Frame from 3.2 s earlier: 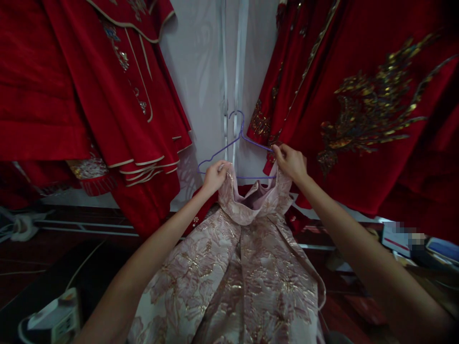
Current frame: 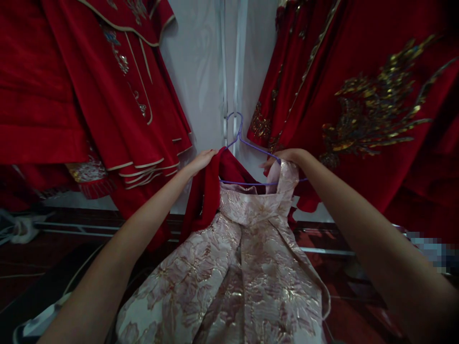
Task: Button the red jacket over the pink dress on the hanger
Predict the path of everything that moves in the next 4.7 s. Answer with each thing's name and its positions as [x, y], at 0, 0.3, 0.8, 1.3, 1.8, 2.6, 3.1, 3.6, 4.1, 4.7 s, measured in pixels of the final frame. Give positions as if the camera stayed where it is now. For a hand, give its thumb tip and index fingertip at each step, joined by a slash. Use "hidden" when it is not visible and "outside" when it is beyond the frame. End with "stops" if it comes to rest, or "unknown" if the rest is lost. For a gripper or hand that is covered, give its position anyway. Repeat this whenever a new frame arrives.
pink brocade dress: [235, 263] [230, 279] stops
short red jacket with jeweled clasps: [209, 189] [206, 187] [226, 168] [233, 170] [239, 191] stops
left hand: [217, 151]/[221, 156] [214, 151]/[217, 154] [216, 153]/[218, 159] [220, 160]/[219, 160] [223, 167]/[220, 162] [233, 187]/[231, 181] [234, 187]/[234, 185] [239, 185]/[238, 183] [241, 186]/[241, 184] [241, 186]/[241, 187]

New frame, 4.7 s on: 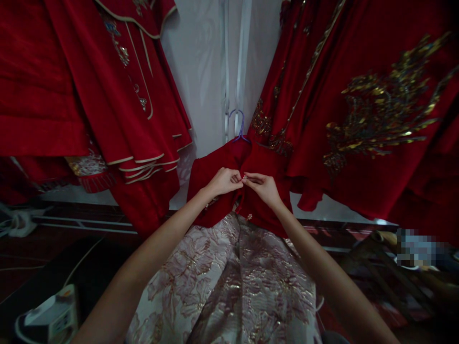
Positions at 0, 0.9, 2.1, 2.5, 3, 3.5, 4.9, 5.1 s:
left hand: [242, 184]/[241, 184] [241, 181]/[238, 182] [223, 200]/[224, 200] [215, 196]/[212, 190] [217, 194]/[216, 190] [208, 202]/[208, 199] [226, 220]/[223, 218] [227, 221]/[225, 217]
right hand: [245, 181]/[244, 175] [240, 193]/[247, 171] [225, 205]/[230, 202] [223, 193]/[226, 191] [220, 191]/[221, 190] [234, 196]/[231, 196] [230, 217]/[232, 215] [231, 217]/[232, 216]

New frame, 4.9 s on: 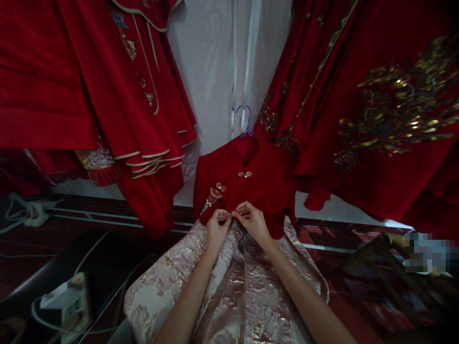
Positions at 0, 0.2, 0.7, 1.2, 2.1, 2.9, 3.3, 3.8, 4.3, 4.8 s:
short red jacket with jeweled clasps: [245, 187] [245, 187] [245, 186] [245, 186] [245, 187] [248, 187] [251, 189] [254, 188] [254, 162] [249, 158]
left hand: [231, 216]/[228, 214] [232, 217]/[230, 214] [232, 219]/[232, 215] [231, 219]/[229, 213] [236, 217]/[234, 216] [226, 190]/[226, 191] [246, 181]/[248, 176] [250, 175]/[251, 176] unknown
right hand: [235, 213]/[237, 211] [237, 214]/[237, 212] [239, 214]/[237, 214] [251, 209]/[248, 207] [241, 218]/[240, 215] [248, 220]/[244, 217] [258, 228]/[254, 226] [259, 196]/[256, 189] [264, 161]/[272, 158] [288, 150]/[290, 152]

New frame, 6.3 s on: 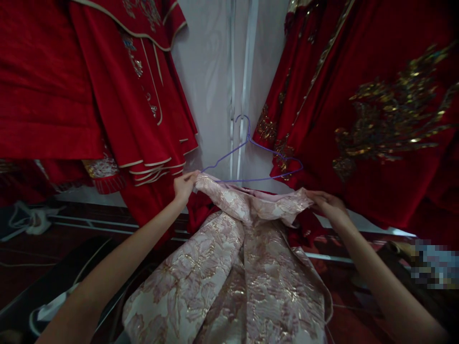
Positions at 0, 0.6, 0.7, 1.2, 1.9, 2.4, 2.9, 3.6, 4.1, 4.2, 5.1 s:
short red jacket with jeweled clasps: [203, 208] [203, 208] [203, 208] [203, 208] [203, 208] [203, 208] [203, 208] [203, 208] [203, 208] [203, 208] [211, 183]
left hand: [196, 173]/[198, 173] [194, 193]/[199, 197] [209, 195]/[211, 198] [248, 185]/[249, 187] [251, 189]/[253, 191] [210, 166]/[212, 166] [194, 176]/[195, 178] [193, 177]/[194, 178] [210, 160]/[212, 165] [201, 161]/[206, 171] [223, 149]/[220, 155]
right hand: [307, 193]/[306, 192] [282, 207]/[278, 208] [285, 203]/[281, 204] [315, 178]/[314, 178] [304, 164]/[303, 164] [285, 158]/[288, 160] [284, 159]/[288, 160] [284, 158]/[289, 159] [283, 159]/[288, 161] [282, 160]/[287, 162] [284, 158]/[292, 162]

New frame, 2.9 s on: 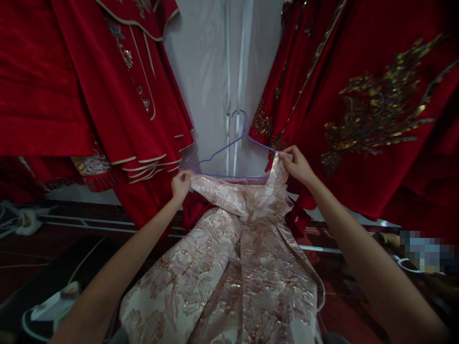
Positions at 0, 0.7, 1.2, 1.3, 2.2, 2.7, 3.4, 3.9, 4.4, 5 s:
pink brocade dress: [235, 262] [236, 261] [235, 259] [235, 258] [238, 255] [238, 252] [230, 258] stops
short red jacket with jeweled clasps: [198, 206] [198, 206] [198, 206] [198, 206] [207, 178] [215, 181] [225, 170] [234, 168] stops
left hand: [190, 173]/[191, 174] [188, 173]/[190, 175] [205, 156]/[207, 161] [197, 157]/[202, 167] [219, 145]/[216, 150] [224, 152]/[219, 157] [222, 158]/[221, 160] [223, 161]/[223, 162] stops
right hand: [280, 154]/[284, 155] [279, 154]/[284, 155] [279, 155]/[284, 157] [277, 155]/[283, 158] [279, 154]/[287, 158] [266, 162]/[271, 162] [282, 149]/[281, 143] [305, 169]/[303, 158] [314, 166]/[316, 155] [298, 155]/[298, 156]

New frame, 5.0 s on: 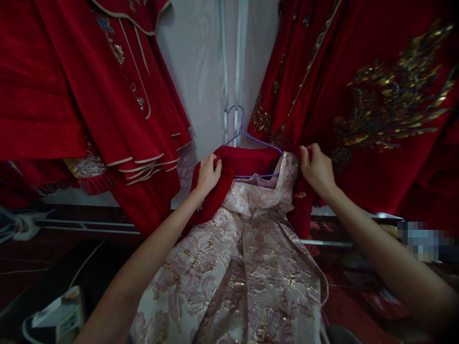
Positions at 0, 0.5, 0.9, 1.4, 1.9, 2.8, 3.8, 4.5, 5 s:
short red jacket with jeweled clasps: [238, 165] [244, 190] [246, 191] [246, 191] [246, 190] [247, 189] stops
left hand: [222, 162]/[221, 162] [240, 171]/[241, 172] [240, 184]/[238, 181] [241, 182]/[243, 181] [241, 183]/[242, 182] [232, 189]/[243, 192] [221, 195]/[217, 190] [219, 192]/[218, 189] [220, 190]/[220, 190]
right hand: [300, 150]/[300, 152] [250, 166]/[248, 172] [248, 179]/[247, 175] [247, 177]/[245, 172] [244, 179]/[243, 171] [252, 202]/[250, 189] [228, 200]/[235, 192] [223, 190]/[222, 188] [225, 189]/[221, 187]

